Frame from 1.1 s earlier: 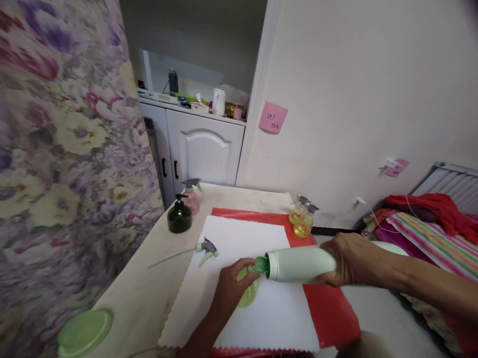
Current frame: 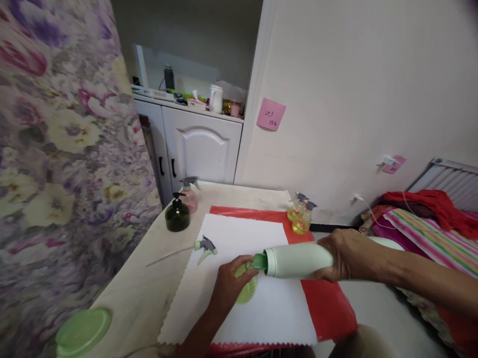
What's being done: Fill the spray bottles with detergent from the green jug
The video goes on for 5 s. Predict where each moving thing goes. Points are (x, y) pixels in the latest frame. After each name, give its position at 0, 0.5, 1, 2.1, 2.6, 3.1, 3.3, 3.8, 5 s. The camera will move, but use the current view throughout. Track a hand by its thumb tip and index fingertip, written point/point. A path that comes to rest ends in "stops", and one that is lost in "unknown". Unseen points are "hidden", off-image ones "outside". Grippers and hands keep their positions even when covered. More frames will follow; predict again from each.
pale green detergent jug: (323, 262) (324, 264) (315, 264) (243, 224) (247, 222) stops
light green translucent spray bottle: (246, 284) (245, 284) (245, 285) (245, 278) (241, 284) (241, 284) (241, 286) (260, 297) (280, 317)
grey and green trigger spray head: (206, 245) (206, 245) (206, 245) (206, 245) (206, 245) (208, 246) (206, 247) (210, 258) (326, 308)
left hand: (255, 271)/(256, 262) (255, 270)/(255, 262) (253, 275)/(256, 260) (251, 286)/(253, 264) (206, 251)/(211, 244) (195, 251)/(203, 247) (194, 253)/(201, 246) (207, 262)/(202, 251) (303, 307)/(279, 278)
right hand: (319, 273)/(327, 266) (320, 277)/(325, 268) (314, 250)/(323, 256) (261, 232)/(262, 230) unknown

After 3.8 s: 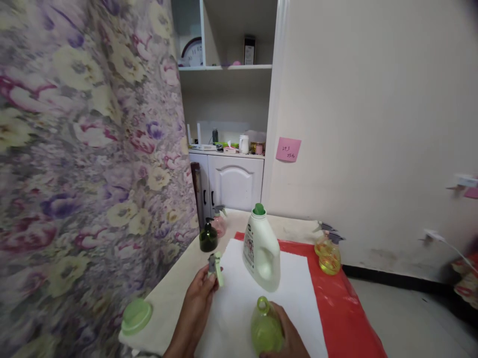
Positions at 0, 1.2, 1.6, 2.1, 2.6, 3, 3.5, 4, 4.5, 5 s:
light green translucent spray bottle: (266, 328) (280, 354) (282, 344) (284, 340) (291, 350) outside (302, 354) (316, 349) (299, 334) (290, 328)
grey and green trigger spray head: (214, 266) (281, 321) (278, 302) (277, 295) (279, 291) (292, 290) (292, 291) (306, 288) (291, 281) (291, 279)
left hand: (217, 272)/(217, 264) (285, 333)/(269, 300) (276, 316)/(269, 293) (277, 311)/(270, 296) (275, 306)/(273, 294) (285, 302)/(285, 286) (286, 298)/(285, 287) (299, 297)/(303, 290) (291, 285)/(288, 283) (291, 290)/(287, 278)
right hand: outside/(265, 304) outside/(277, 322) outside/(283, 318) outside/(285, 313) outside/(289, 320) (320, 350)/(289, 345) (312, 348)/(290, 330) (330, 331)/(303, 339) (316, 306)/(284, 318) (307, 305)/(275, 324)

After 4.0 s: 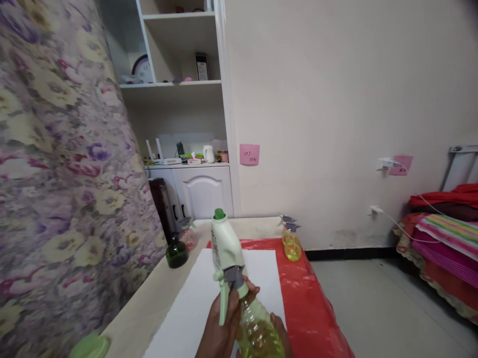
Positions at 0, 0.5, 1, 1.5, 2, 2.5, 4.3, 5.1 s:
light green translucent spray bottle: (259, 331) (248, 323) (244, 321) (245, 320) (246, 326) (246, 323) (252, 316) (250, 332)
grey and green trigger spray head: (232, 277) (221, 275) (224, 275) (222, 278) (223, 279) (230, 278) (236, 271) (244, 294)
left hand: (237, 289)/(245, 282) (230, 280)/(233, 279) (233, 284)/(235, 275) (231, 289)/(232, 279) (232, 289)/(234, 281) (239, 288)/(239, 279) (244, 283)/(249, 278) (248, 307)/(252, 299)
right hand: (271, 311)/(251, 327) (264, 294)/(236, 313) (261, 296)/(231, 321) (259, 299)/(235, 317) (260, 299)/(233, 321) (260, 297)/(232, 320) (264, 342)/(248, 311) outside/(249, 305)

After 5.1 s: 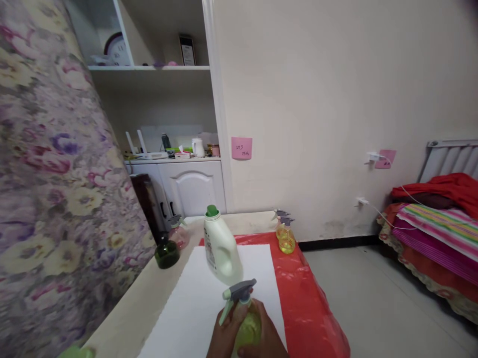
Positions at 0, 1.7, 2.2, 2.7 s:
left hand: (245, 305)/(248, 296) (233, 319)/(241, 307) stops

